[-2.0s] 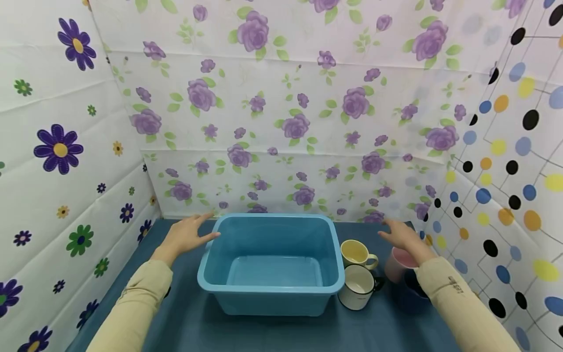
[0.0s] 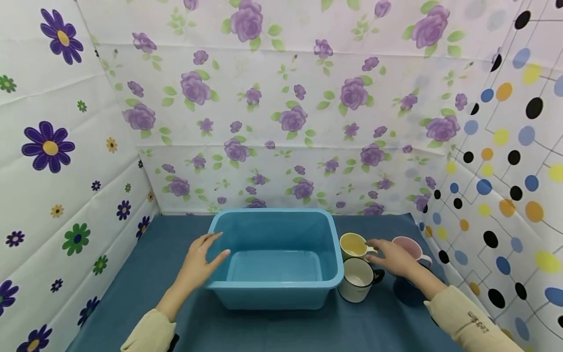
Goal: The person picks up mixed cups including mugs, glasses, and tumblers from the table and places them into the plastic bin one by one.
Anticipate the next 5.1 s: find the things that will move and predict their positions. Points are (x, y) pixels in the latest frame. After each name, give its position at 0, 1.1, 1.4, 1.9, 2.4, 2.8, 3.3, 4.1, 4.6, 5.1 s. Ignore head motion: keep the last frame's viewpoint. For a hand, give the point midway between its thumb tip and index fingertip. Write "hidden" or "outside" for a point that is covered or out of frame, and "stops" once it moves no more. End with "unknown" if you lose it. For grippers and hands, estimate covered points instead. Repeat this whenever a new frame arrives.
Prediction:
right hand: (360, 249) (345, 263) (344, 266) (342, 271) (343, 273) (342, 273) (341, 275) (343, 272) stops

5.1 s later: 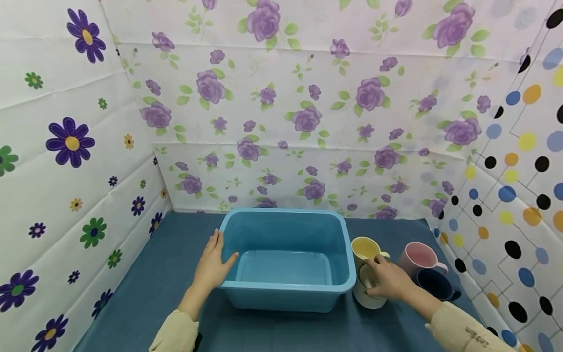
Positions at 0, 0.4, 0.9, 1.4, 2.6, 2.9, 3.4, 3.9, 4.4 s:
white mug with black rim and handle: (370, 287) (375, 289) (377, 288) (379, 283) (382, 258) (378, 250) (359, 239) (339, 233) (320, 232)
right hand: (358, 274) (359, 276) (360, 275) (363, 270) (365, 245) (360, 236) (342, 224) (322, 220) (303, 219)

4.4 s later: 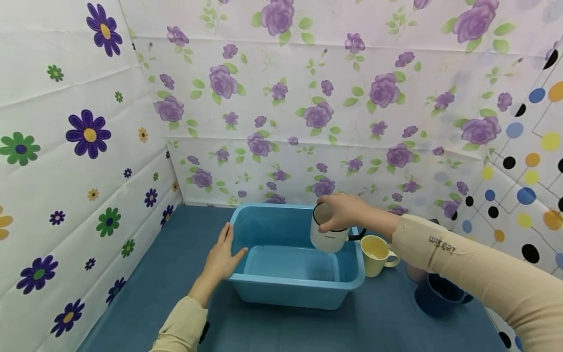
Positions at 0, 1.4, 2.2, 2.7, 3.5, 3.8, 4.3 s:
white mug with black rim and handle: (330, 229) (291, 225) (273, 233) (270, 233) (261, 244) (261, 246) (260, 252)
right hand: (313, 215) (277, 213) (262, 222) (257, 222) (247, 233) (247, 236) (245, 241)

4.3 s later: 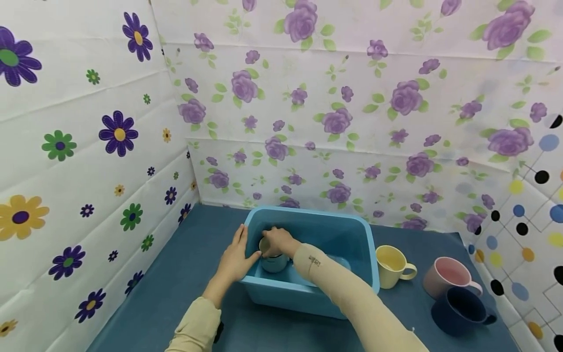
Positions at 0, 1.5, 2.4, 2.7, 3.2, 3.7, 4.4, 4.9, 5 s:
right hand: (259, 243) (264, 249) (273, 251) (280, 255) (290, 265) (297, 267) (303, 263) (311, 268) (315, 263)

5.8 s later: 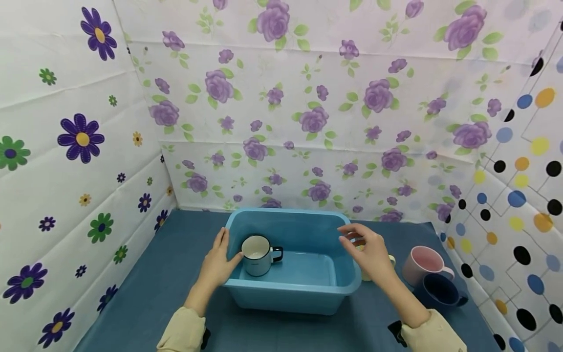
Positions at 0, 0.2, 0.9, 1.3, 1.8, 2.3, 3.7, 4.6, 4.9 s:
right hand: (335, 233) (343, 233) (355, 229) (359, 230) (362, 237) (357, 240) (355, 251) stops

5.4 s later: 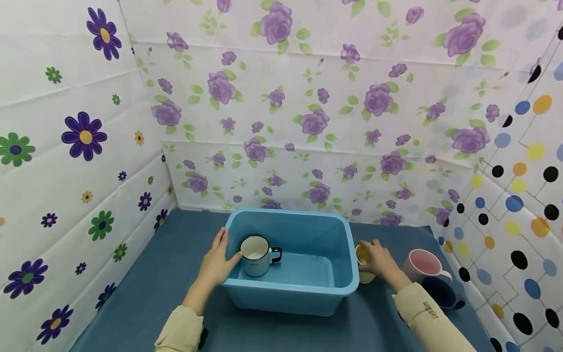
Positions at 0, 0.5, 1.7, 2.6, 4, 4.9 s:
yellow mug: (367, 263) (367, 259) (372, 247) (376, 249) (370, 230) (353, 232)
right hand: (353, 253) (353, 248) (359, 236) (363, 240) (355, 219) (337, 220)

